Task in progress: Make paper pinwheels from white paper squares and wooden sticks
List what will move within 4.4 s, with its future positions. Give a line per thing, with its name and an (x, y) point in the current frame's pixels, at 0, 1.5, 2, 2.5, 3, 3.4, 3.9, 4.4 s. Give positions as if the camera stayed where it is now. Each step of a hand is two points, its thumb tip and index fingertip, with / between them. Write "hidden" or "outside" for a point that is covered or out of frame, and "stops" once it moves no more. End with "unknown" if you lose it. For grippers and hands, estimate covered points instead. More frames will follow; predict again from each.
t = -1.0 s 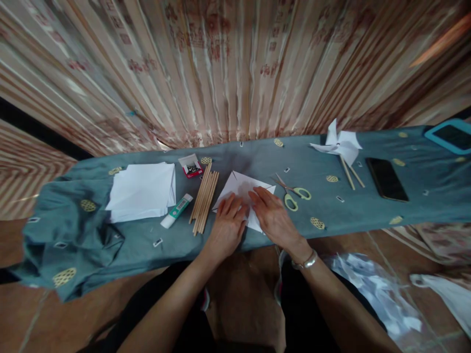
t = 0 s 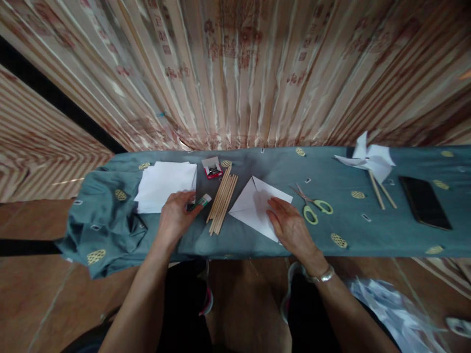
green and white glue stick: (200, 203) (298, 202) (289, 197) (277, 196) (275, 196) (274, 196) (271, 196) (269, 198)
left hand: (201, 205)/(199, 195) (209, 202)/(216, 191) (253, 219)/(261, 212) (269, 231)/(271, 217) stops
right hand: (269, 213)/(266, 202) (304, 192)/(296, 197) (283, 198)/(286, 194) (269, 200)/(274, 193) (266, 202)/(271, 199) (265, 202)/(270, 199) (262, 203)/(267, 199) (261, 205)/(265, 201)

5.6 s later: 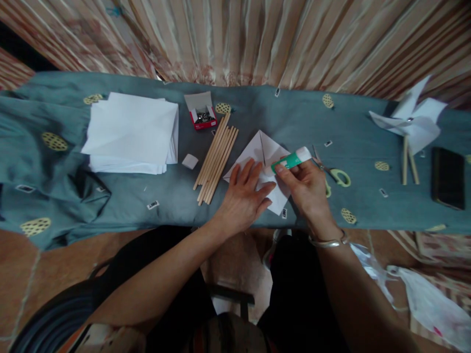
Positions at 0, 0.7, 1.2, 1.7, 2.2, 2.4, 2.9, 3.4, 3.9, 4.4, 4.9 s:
green and white glue stick: (291, 160) (289, 160) (289, 161) (289, 161) (286, 163) (285, 163) (281, 164) (284, 164) (325, 164) (322, 166) (312, 176)
left hand: (269, 203)/(274, 186) (268, 203)/(274, 186) (269, 203)/(274, 186) (269, 203)/(274, 186) (269, 203)/(273, 186) (268, 203)/(272, 186) (268, 202)/(270, 189) (269, 203)/(272, 188) (258, 188)/(263, 164) (194, 162)/(193, 144) (198, 166)/(199, 157)
right hand: (275, 167)/(278, 166) (273, 169)/(277, 165) (273, 169)/(278, 165) (272, 171)/(279, 168) (270, 173)/(276, 170) (269, 173)/(275, 169) (266, 174)/(272, 168) (272, 172)/(278, 164) (324, 159)/(321, 163) (316, 166)/(311, 166) (311, 174)/(304, 173)

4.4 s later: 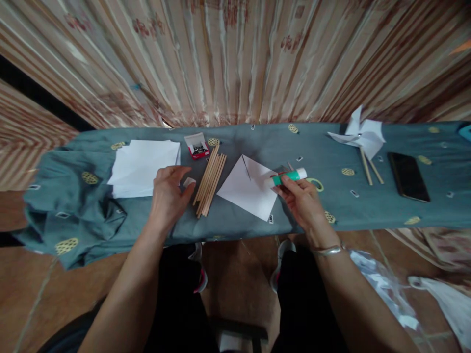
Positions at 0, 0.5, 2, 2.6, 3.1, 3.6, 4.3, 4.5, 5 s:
green and white glue stick: (289, 176) (283, 184) (254, 201) (192, 183) (188, 180) stops
white glue stick cap: (189, 182) (192, 185) (234, 208) (177, 197) (175, 192) stops
left hand: (194, 183)/(193, 170) (197, 187)/(197, 179) (243, 213)/(242, 202) (185, 193)/(181, 186) (254, 216)/(261, 206) (255, 205)/(257, 205) (251, 197)/(253, 193) (251, 198)/(254, 195) (252, 199)/(255, 199)
right hand: (283, 176)/(282, 177) (278, 182)/(276, 182) (253, 205)/(253, 203) (277, 206)/(268, 194) (276, 213)/(259, 201) (269, 208)/(262, 199) (258, 192)/(256, 195) stops

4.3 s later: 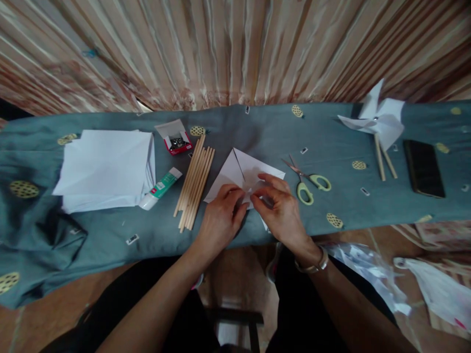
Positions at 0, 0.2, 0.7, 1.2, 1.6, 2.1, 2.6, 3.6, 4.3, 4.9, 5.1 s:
slit white paper square: (247, 184) (246, 184) (246, 184) (246, 184) (245, 184) (245, 183) (245, 183) (245, 184) (245, 186) (254, 188) (253, 193)
left hand: (246, 203)/(247, 198) (245, 205)/(249, 200) (246, 206)/(251, 205) (246, 206)/(251, 206) (246, 206)/(250, 207) (246, 205)/(250, 207) (246, 206)/(249, 207) (247, 208)/(249, 209) (244, 211)/(248, 207) (256, 223)/(255, 207) (258, 229)/(261, 215)
right hand: (254, 196)/(251, 199) (253, 195)/(250, 198) (252, 195)/(250, 199) (252, 195)/(250, 197) (251, 195)/(250, 197) (252, 195)/(249, 197) (253, 196)/(245, 192) (253, 198)/(242, 191) (272, 177)/(268, 162) (286, 199)/(287, 189) (278, 214)/(280, 201)

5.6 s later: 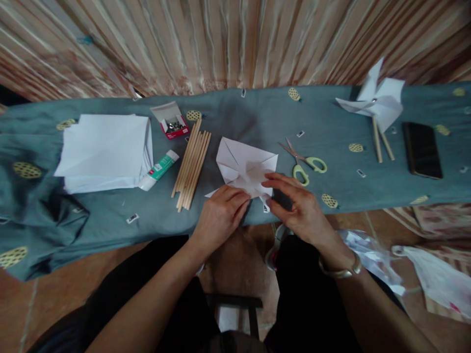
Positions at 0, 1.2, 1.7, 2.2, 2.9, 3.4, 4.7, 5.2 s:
slit white paper square: (246, 175) (242, 170) (242, 170) (243, 169) (245, 173) (249, 175) (261, 185) (261, 183)
left hand: (248, 202)/(252, 200) (243, 197)/(246, 191) (243, 196)/(246, 192) (243, 197)/(246, 192) (242, 198)/(245, 191) (233, 196)/(241, 184) (257, 216)/(259, 209) (261, 213)/(259, 207)
right hand: (270, 197)/(261, 186) (249, 180)/(247, 181) (250, 180)/(241, 178) (251, 188)/(237, 179) (265, 160)/(261, 146) (278, 172)/(274, 164) (284, 206)/(275, 201) (277, 215)/(268, 198)

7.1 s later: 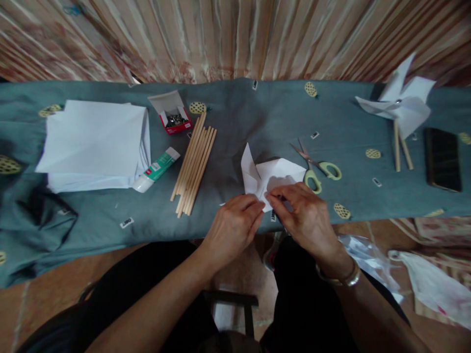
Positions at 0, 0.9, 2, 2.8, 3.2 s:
slit white paper square: (266, 184) (267, 183) (268, 182) (266, 189) (262, 206)
left hand: (263, 213)/(266, 209) (262, 213)/(266, 209) (258, 214)/(260, 208) (249, 218)/(256, 202) (243, 215)/(249, 197)
right hand: (271, 197)/(268, 199) (275, 200)/(259, 189) (268, 204)/(260, 189) (292, 184)/(294, 157) (302, 205)/(303, 178)

